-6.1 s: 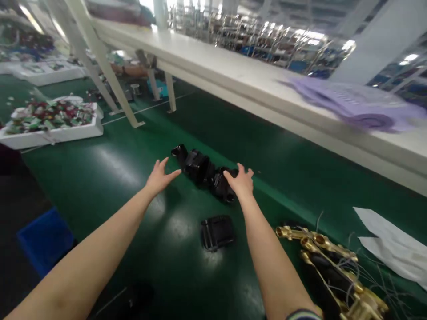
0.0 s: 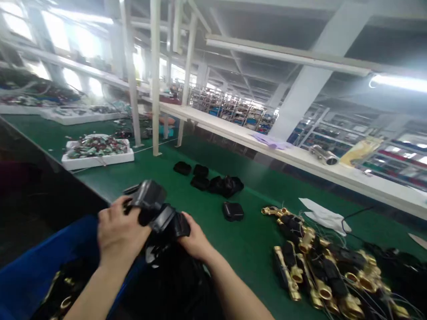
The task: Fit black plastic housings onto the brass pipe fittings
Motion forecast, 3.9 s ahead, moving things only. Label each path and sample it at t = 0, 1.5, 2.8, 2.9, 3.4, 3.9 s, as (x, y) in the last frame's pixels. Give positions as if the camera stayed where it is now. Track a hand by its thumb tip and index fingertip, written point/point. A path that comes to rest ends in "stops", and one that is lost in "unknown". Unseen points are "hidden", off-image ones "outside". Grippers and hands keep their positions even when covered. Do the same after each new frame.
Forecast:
right hand: (175, 239)/(180, 212) outside outside outside outside outside

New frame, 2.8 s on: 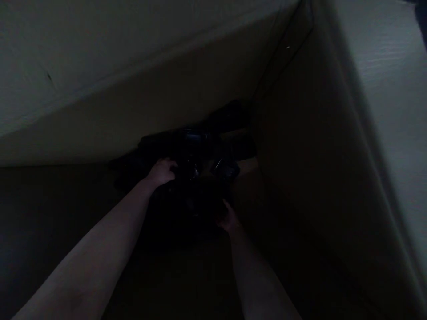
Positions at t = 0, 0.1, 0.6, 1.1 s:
left hand: (171, 176)/(177, 170) (170, 182)/(178, 178) (193, 179)/(188, 155) (195, 176)/(191, 158)
right hand: (223, 199)/(217, 202) (224, 197)/(218, 198) (223, 203)/(208, 201) (221, 202)/(203, 198)

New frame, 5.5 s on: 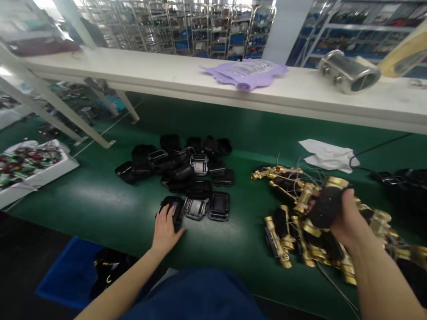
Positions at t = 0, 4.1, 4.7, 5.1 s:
black plastic housing: (171, 210) (114, 200) stops
brass pipe fitting: (326, 206) (128, 210) stops
black plastic housing: (195, 207) (195, 207) (182, 211) (167, 212)
brass pipe fitting: (277, 242) (273, 236) (220, 250) (183, 242)
left hand: (182, 223)/(173, 207) (143, 220)/(147, 214) (182, 225)/(185, 223) unknown
right hand: (335, 194)/(310, 197) (277, 223)/(276, 225) (218, 252)/(219, 249) (184, 251)/(188, 245)

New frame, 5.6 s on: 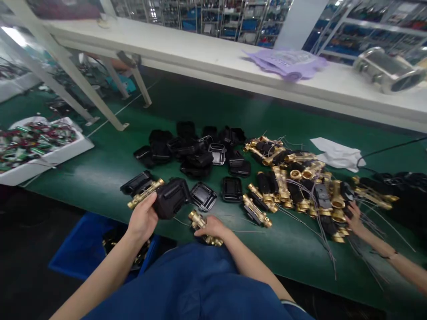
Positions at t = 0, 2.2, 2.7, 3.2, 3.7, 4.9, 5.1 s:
black plastic housing: (172, 197) (246, 228) (245, 230) (245, 228) (154, 211) (128, 186) (128, 186)
brass pipe fitting: (204, 228) hidden (247, 255) (254, 257) (170, 215) (142, 194) (142, 194)
brass pipe fitting: (256, 212) (256, 212) (256, 212) (256, 212) (256, 212) (246, 217) (236, 231)
left hand: (158, 192)/(163, 190) (256, 236)/(245, 231) (250, 226)/(241, 233) (247, 223)/(239, 226) (154, 215)/(152, 209) (200, 204)/(204, 203) (198, 194)/(198, 201)

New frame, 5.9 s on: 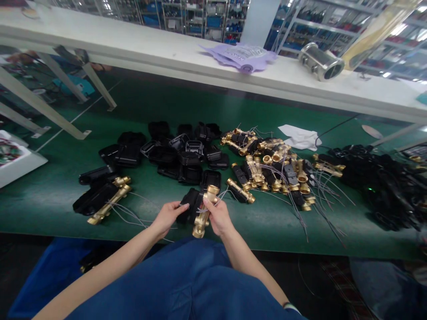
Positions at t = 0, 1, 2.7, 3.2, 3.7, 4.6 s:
black plastic housing: (189, 206) (175, 214) (119, 207) (116, 210) stops
brass pipe fitting: (204, 212) (193, 216) (129, 216) stops
black plastic housing: (211, 180) (211, 180) (211, 180) (211, 182) (196, 197) (198, 206)
brass pipe fitting: (240, 191) (240, 191) (241, 191) (216, 222) (230, 219) hidden
left hand: (191, 203)/(191, 206) (181, 202)/(185, 200) (123, 208)/(123, 195) (207, 200)/(214, 193) (189, 193)/(190, 192) (199, 211)/(201, 209)
right hand: (203, 199)/(204, 197) (197, 198)/(193, 205) (231, 194)/(235, 183) (216, 233)/(219, 218) (236, 202)/(232, 208) unknown

